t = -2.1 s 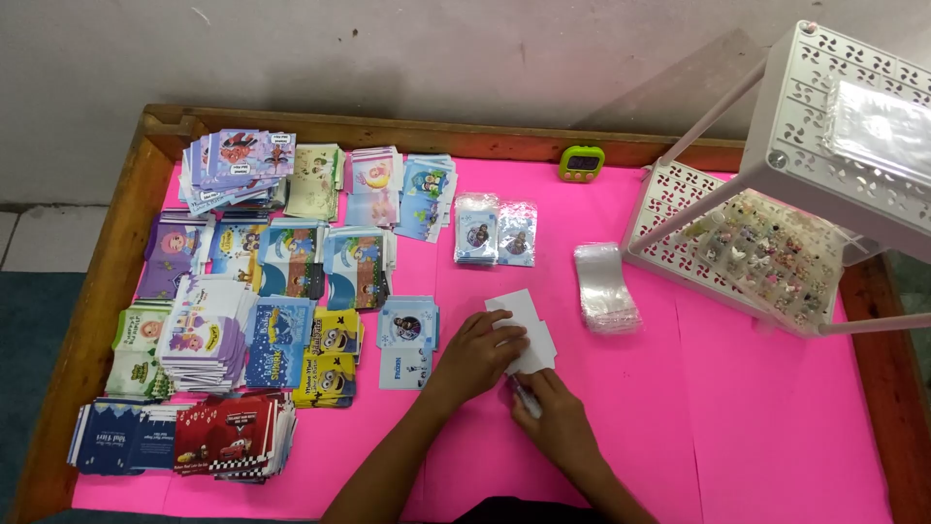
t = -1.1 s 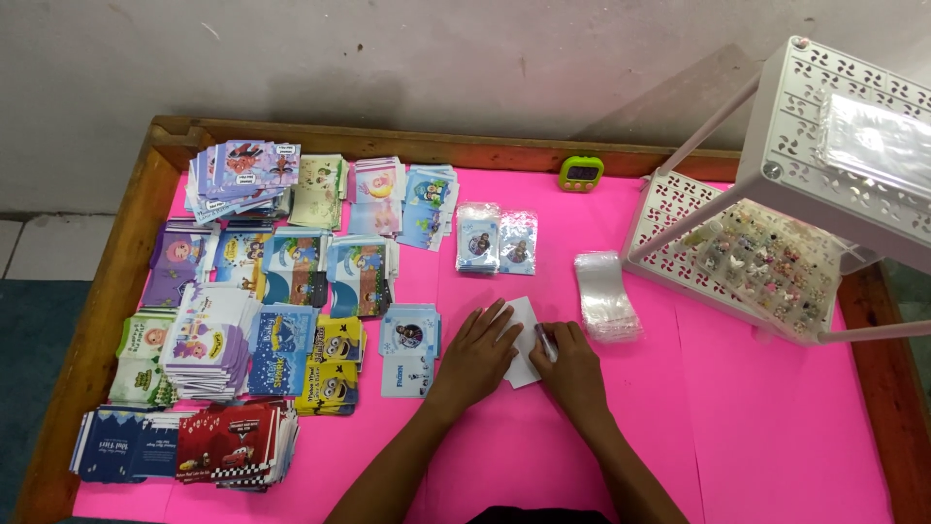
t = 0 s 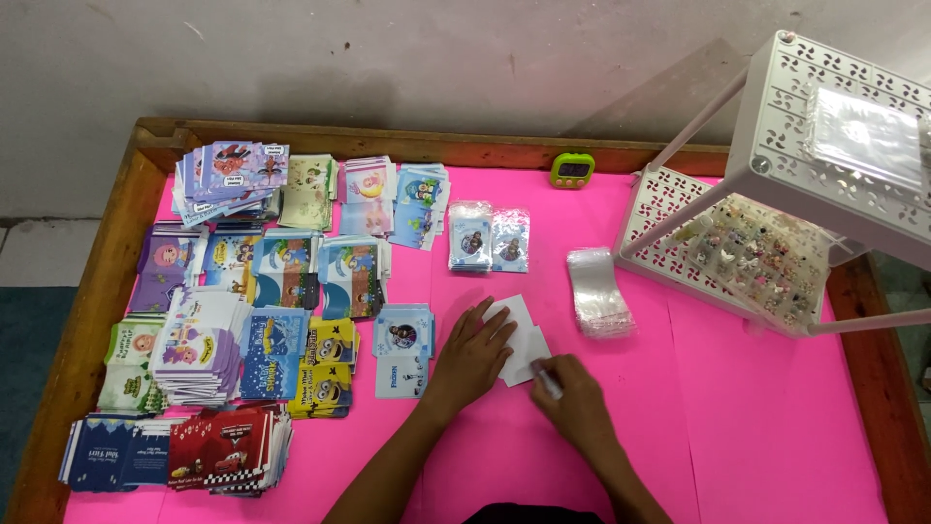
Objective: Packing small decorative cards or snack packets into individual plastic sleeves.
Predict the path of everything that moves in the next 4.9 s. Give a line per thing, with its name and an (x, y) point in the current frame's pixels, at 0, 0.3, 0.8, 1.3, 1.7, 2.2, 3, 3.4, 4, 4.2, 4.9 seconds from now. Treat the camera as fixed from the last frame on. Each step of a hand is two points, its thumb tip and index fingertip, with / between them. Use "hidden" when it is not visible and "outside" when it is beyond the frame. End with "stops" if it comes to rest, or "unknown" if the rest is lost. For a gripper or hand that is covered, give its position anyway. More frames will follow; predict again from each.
small glue stick: (547, 381) (541, 340) (540, 340) (517, 404) (529, 399) (540, 345) (557, 370) (550, 355) (538, 395) (535, 396) (547, 358)
left hand: (509, 347)/(513, 323) (509, 346)/(517, 334) stops
right hand: (535, 384)/(540, 370) (534, 341)/(539, 329) (533, 341)/(538, 331) (506, 403)/(508, 386) (517, 400)/(518, 382) (532, 351)/(538, 334) (546, 372)/(555, 364) (543, 361)/(549, 345) (528, 399)/(535, 381) (526, 400)/(526, 385) (540, 363)/(545, 349)

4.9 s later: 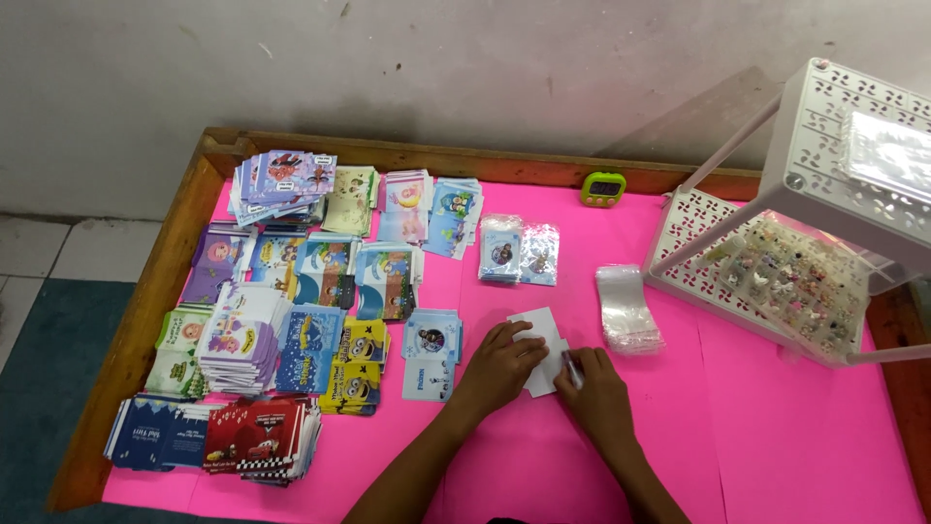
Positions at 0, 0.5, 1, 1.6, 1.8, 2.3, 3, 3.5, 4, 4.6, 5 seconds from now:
small glue stick: (572, 371) (568, 358) (544, 412) (569, 362) (571, 368) (569, 397) (640, 372) (672, 373) (667, 368) stops
left hand: (530, 357)/(545, 351) (535, 358)/(542, 353) (533, 358)/(543, 351) (532, 358)/(543, 353) (532, 359)/(544, 354) (534, 358)/(543, 354) (516, 362)/(546, 354) (538, 409)/(544, 354) (536, 396)/(540, 361) (516, 390)/(539, 359) (511, 391)/(539, 357)
right hand: (565, 375)/(570, 362) (560, 359)/(566, 348) (535, 415)/(538, 401) (561, 367)/(570, 355) (562, 375)/(571, 363) (563, 401)/(570, 389) (629, 380)/(642, 363) (653, 377)/(673, 371) (667, 399)/(732, 386) (532, 391)/(542, 408) (527, 394)/(537, 407)

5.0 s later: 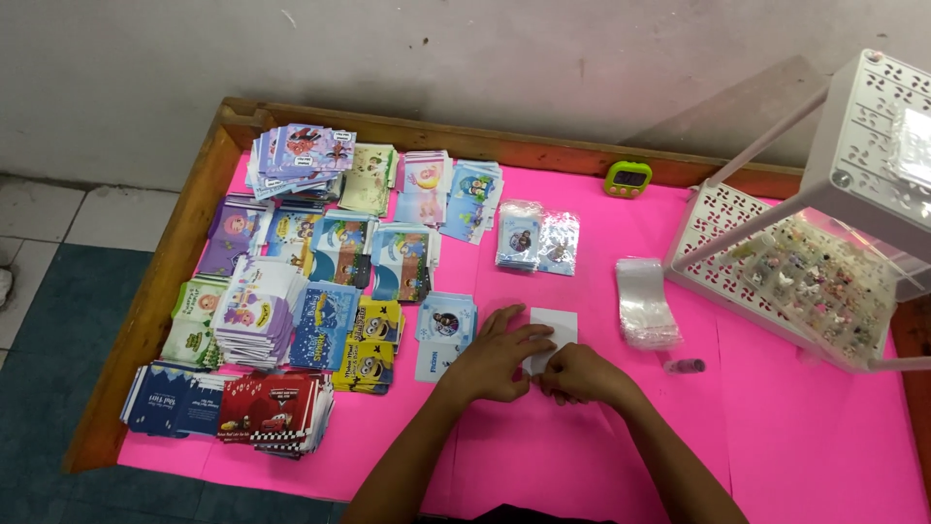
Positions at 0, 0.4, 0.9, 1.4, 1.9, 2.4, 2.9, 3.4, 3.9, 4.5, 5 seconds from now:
light blue printed paper envelope with white inside: (551, 341) (554, 346) (554, 344) (561, 349) (555, 363) (555, 364) (556, 367) (555, 369) (556, 370) (541, 380) (543, 379)
left hand: (524, 379)/(553, 348) (524, 379)/(553, 348) (524, 380)/(555, 350) (549, 354)/(543, 346) (553, 350)/(551, 334) (553, 350)/(558, 337) (552, 353)/(555, 339) (553, 351)/(556, 342) (551, 353)/(556, 340) (548, 337)/(547, 336) (544, 335)/(545, 337)
right hand: (540, 384)/(549, 397) (580, 389)/(591, 403) (552, 386)/(559, 402) (570, 351)/(583, 320) (567, 358)/(565, 330) (574, 352)/(568, 342) (567, 350)/(569, 336) (567, 355)/(572, 346) (571, 346)/(566, 335) (556, 341)/(568, 319) (552, 333)/(550, 333)

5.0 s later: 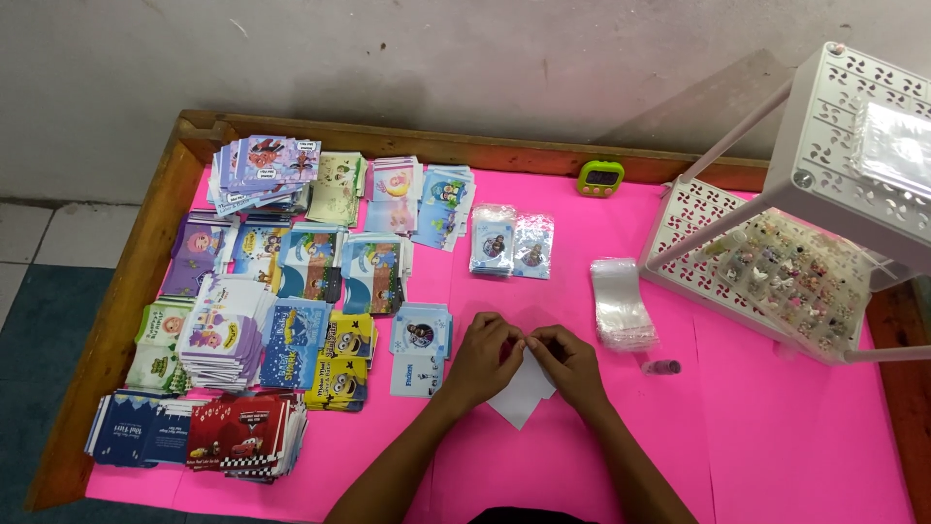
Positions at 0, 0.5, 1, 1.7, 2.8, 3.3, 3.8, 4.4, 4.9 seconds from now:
light blue printed paper envelope with white inside: (521, 387) (521, 386) (518, 386) (527, 381) (511, 374) (514, 387) (492, 352) (529, 354) (520, 328)
left hand: (521, 343)/(521, 344) (516, 355)/(512, 354) (521, 348)/(520, 345) (516, 360)/(511, 360) (511, 328)/(507, 332) (520, 342)/(517, 345) (483, 310)/(480, 321) (513, 334)/(517, 326) (497, 316)/(496, 303)
right hand: (529, 340)/(527, 340) (538, 339)/(533, 342) (532, 339)/(528, 342) (548, 334)/(541, 338) (536, 347)/(535, 349) (537, 348)/(527, 343) (553, 343)/(547, 343) (549, 335)/(548, 329) (537, 357)/(533, 328)

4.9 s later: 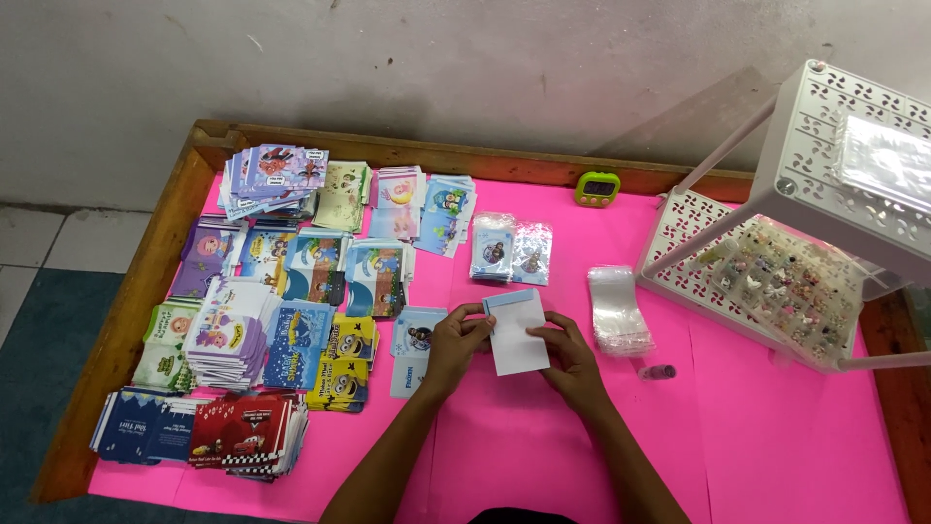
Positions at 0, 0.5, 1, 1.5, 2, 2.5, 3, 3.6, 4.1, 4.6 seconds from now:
light blue printed paper envelope with white inside: (516, 332) (532, 323) (536, 323) (537, 321) (540, 326) (521, 321) (530, 372) (525, 372) (504, 339) (540, 335)
left hand: (494, 319)/(494, 308) (511, 338)/(508, 311) (513, 342)/(508, 314) (522, 346)/(514, 320) (519, 349)/(516, 319) (503, 342)/(501, 325) (511, 345)/(522, 343) (518, 340)/(516, 344) (486, 314)/(485, 321) (520, 345)/(518, 347)
right hand: (533, 361)/(529, 332) (536, 351)/(541, 343) (534, 342)/(573, 308) (529, 353)/(570, 303) (534, 354)/(565, 311) (553, 338)/(579, 308) (535, 351)/(533, 338) (527, 356)/(529, 335) (546, 340)/(542, 320) (538, 344)/(550, 321)

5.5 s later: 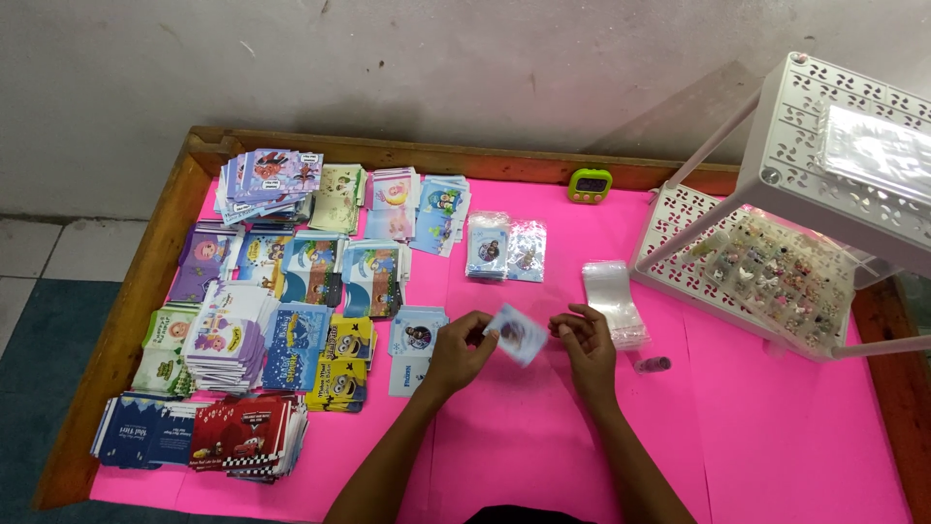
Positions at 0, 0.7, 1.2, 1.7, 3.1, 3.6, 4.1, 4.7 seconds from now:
light blue printed paper envelope with white inside: (516, 335) (525, 373) (526, 375) (488, 339) (513, 320) (530, 344) (531, 345) (508, 335)
clear plastic sleeve: hidden hidden hidden hidden hidden (607, 297) (606, 300) (531, 326)
left hand: (496, 332)/(499, 331) (519, 344)/(517, 343) (521, 344)/(519, 344) (471, 311)/(477, 316) (497, 329)/(498, 330) (518, 349)/(515, 323) (523, 350)/(517, 326) (518, 334)/(514, 313)
right hand: (559, 330)/(569, 309) (521, 352)/(519, 350) (523, 354)/(519, 351) (529, 356)/(527, 353) (555, 333)/(572, 312) (578, 318)/(599, 303) (569, 317)/(593, 308) (509, 358)/(513, 328)

